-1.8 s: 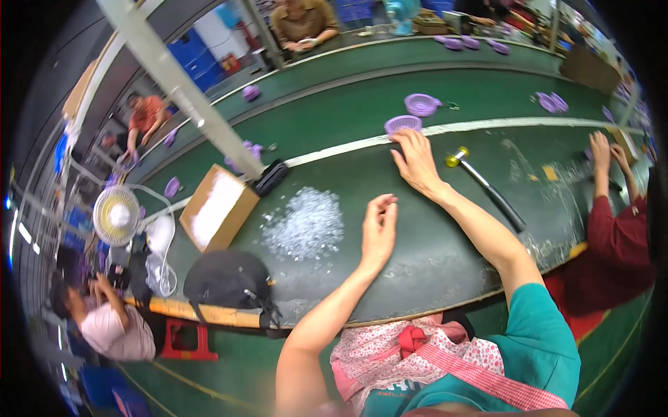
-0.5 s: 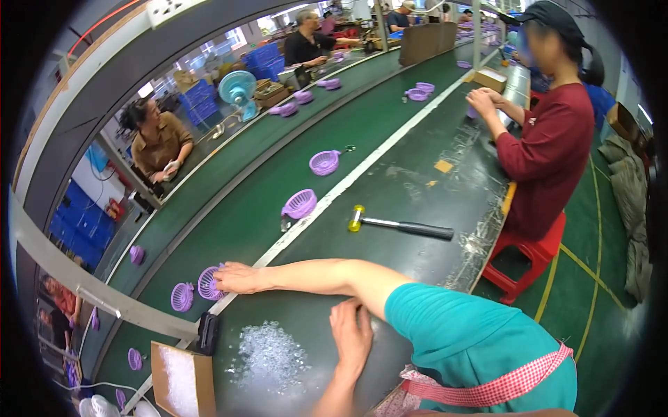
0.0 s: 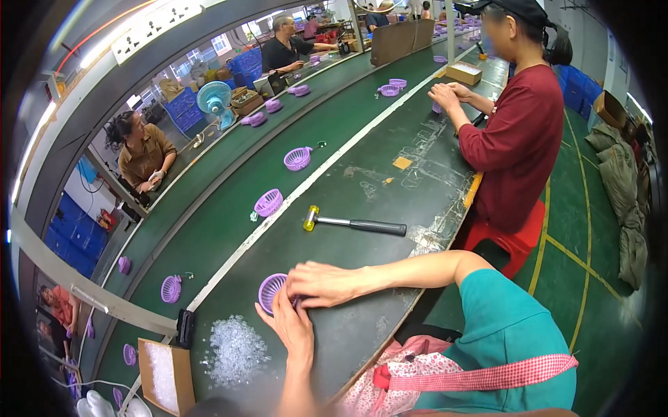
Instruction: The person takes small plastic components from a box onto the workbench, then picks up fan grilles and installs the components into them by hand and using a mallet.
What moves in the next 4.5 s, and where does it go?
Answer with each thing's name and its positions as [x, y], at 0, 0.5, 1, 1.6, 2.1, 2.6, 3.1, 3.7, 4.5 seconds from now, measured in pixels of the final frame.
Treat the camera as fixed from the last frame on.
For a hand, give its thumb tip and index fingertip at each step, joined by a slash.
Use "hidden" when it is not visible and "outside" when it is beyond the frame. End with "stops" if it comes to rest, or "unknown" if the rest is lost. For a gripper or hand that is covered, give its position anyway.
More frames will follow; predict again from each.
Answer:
purple fan grille: [277, 293] [276, 300] [279, 295] [307, 298] [315, 290] [318, 287] [311, 296] [315, 293] [308, 304]
yellow-headed mallet with black handle: [353, 223] [353, 223] [353, 223] [353, 223] [353, 223] [356, 215] [350, 247] [358, 230] [358, 230]
left hand: [301, 305]/[285, 285] [297, 304]/[295, 294] [290, 302]/[287, 299] [292, 298]/[280, 291] [330, 304]/[315, 291] [331, 303]/[317, 288] [327, 311]/[312, 299] [334, 307]/[319, 296] [243, 321]/[238, 318]
right hand: [307, 308]/[293, 297] [308, 299]/[298, 287] [298, 293]/[298, 290] [296, 279]/[295, 277] [328, 259]/[317, 248] [361, 221]/[355, 218] [335, 255]/[330, 245] [320, 272]/[318, 269] [304, 281]/[304, 279]

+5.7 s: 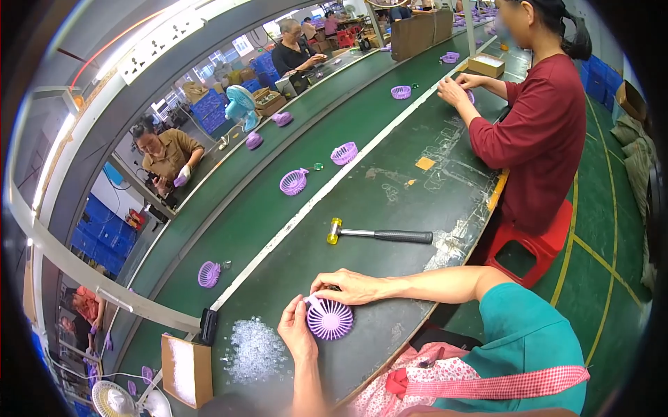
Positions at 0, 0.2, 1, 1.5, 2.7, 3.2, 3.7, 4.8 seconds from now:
purple fan grille: [330, 318] [330, 317] [355, 295] [333, 321] [310, 303] [280, 267] [297, 198] [297, 198]
purple fan grille: [209, 274] [209, 274] [209, 274] [209, 274] [209, 274] [209, 274] [273, 202] [292, 296]
left hand: [300, 303]/[299, 295] [302, 303]/[300, 295] [327, 313]/[325, 308] [297, 303]/[311, 298] [317, 306]/[310, 301] [307, 300]/[291, 292] [321, 297]/[311, 287] [319, 306]/[308, 288]
right hand: [319, 296]/[314, 291] [320, 294]/[315, 290] [326, 294]/[329, 311] [318, 295]/[318, 294] [324, 301]/[321, 295] [292, 249]/[293, 245] [287, 213]/[279, 203] [331, 302]/[317, 282]

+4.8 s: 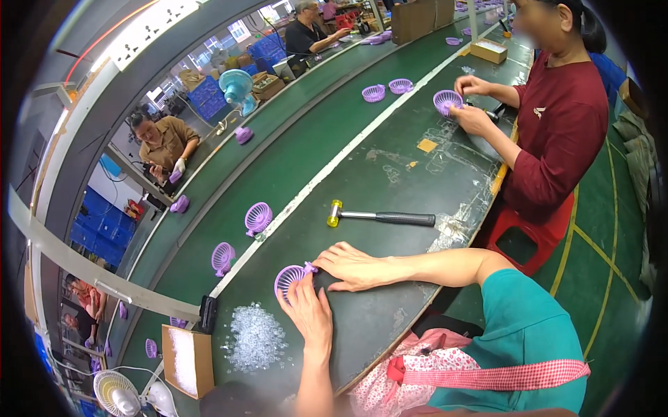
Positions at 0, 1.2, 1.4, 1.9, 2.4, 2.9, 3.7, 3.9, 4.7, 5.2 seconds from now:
purple fan grille: [292, 281] [299, 276] [301, 278] [328, 293] [326, 284] [331, 284] [335, 301] [308, 290] [293, 279] [295, 282]
left hand: [320, 291]/[308, 273] [313, 288]/[305, 288] [313, 291]/[305, 295] [312, 291]/[305, 284] [348, 291]/[331, 278] [349, 293]/[334, 279] [308, 289]/[311, 286] [314, 292]/[306, 287] [318, 288]/[311, 287] [335, 289]/[320, 281]
right hand: [332, 287]/[317, 267] [318, 278]/[309, 278] [319, 285]/[312, 283] [318, 279]/[319, 274] [336, 262]/[332, 255] [337, 258]/[337, 256] [320, 284]/[320, 277] [323, 283]/[323, 276] [324, 276]/[321, 278] [334, 278]/[333, 273]

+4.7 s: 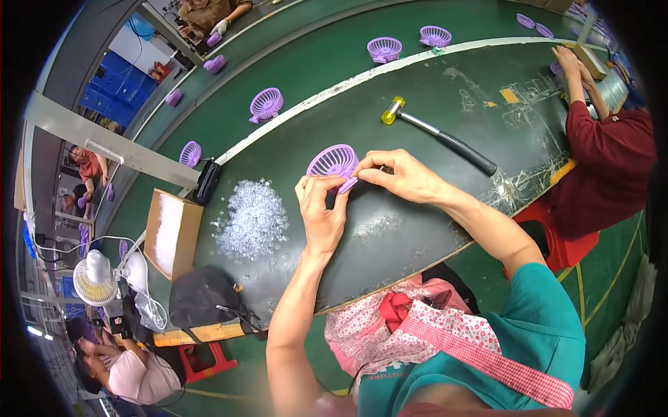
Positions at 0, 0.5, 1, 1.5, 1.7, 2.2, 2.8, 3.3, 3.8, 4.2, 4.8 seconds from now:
purple fan grille: [334, 167] [332, 171] [331, 171] [330, 169] [331, 171] [342, 179] [342, 182] [356, 205] [365, 185] stops
yellow-headed mallet with black handle: [439, 134] [439, 134] [439, 134] [439, 134] [439, 134] [439, 134] [439, 134] [439, 134] [439, 134] [439, 134] [422, 160]
left hand: [346, 187]/[340, 184] [363, 194]/[351, 180] [348, 179]/[343, 174] [351, 179]/[342, 171] [359, 194]/[353, 183] [342, 190]/[337, 188] [342, 193]/[334, 186] [338, 189]/[330, 178] [376, 205]/[362, 179] [375, 207]/[364, 181] [374, 208]/[363, 185]
right hand: [361, 176]/[354, 177] [368, 182]/[368, 176] [372, 187]/[370, 181] [375, 189]/[377, 186] [368, 188]/[369, 184] [354, 184]/[351, 178] [351, 191]/[350, 181] [351, 179]/[353, 173] [376, 160]/[372, 155] [402, 139]/[397, 116] [399, 167]/[393, 152]

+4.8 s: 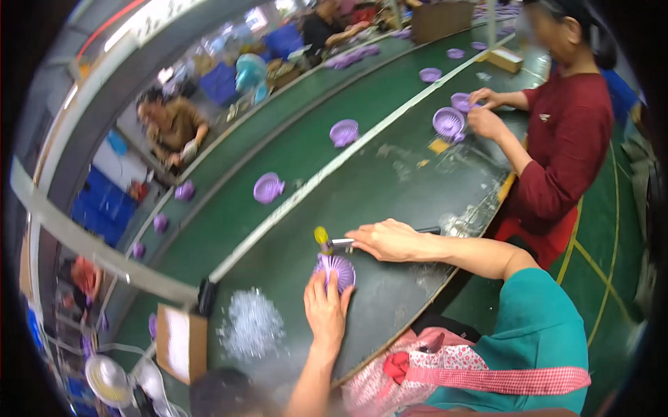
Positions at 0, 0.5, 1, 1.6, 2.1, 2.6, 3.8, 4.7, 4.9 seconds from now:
purple fan grille: [335, 274] [335, 282] [335, 282] [335, 282] [335, 282] [331, 286] [335, 285] [336, 286] [330, 303]
yellow-headed mallet with black handle: [376, 237] [394, 205] stops
left hand: [350, 290]/[333, 273] [412, 352]/[417, 332] [410, 353]/[417, 336] [419, 352]/[424, 329] [380, 314]/[382, 305] [259, 301]/[254, 297] [305, 268]/[306, 259] [312, 268]/[311, 260] [311, 278]/[309, 274]
right hand: [359, 249]/[351, 239] [395, 237]/[387, 226] [398, 237]/[388, 228] [411, 244]/[398, 233] [399, 237]/[387, 229] [329, 265]/[321, 261] [325, 258]/[321, 254] [329, 255]/[325, 251] [323, 270]/[319, 274]

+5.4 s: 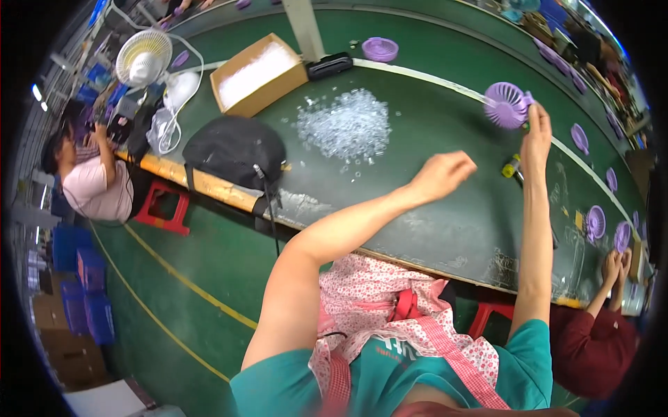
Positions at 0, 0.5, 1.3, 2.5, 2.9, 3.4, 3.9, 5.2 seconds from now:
purple fan grille: [380, 49] [380, 49] [380, 49] [468, 71] [503, 105] [494, 160] [502, 167] [505, 166]
left hand: [471, 168]/[470, 169] [471, 206]/[467, 201] [465, 207]/[474, 197] [460, 174]/[459, 178] [436, 136]/[436, 125] [449, 182]/[468, 186] [447, 173]/[470, 173] [465, 175]/[461, 167]
right hand: [532, 106]/[528, 100] [320, 172]/[306, 164] [343, 115]/[345, 110] [447, 80]/[449, 76] [481, 124]/[480, 117] [480, 173]/[479, 172] [485, 157]/[487, 145] [479, 174]/[471, 170]

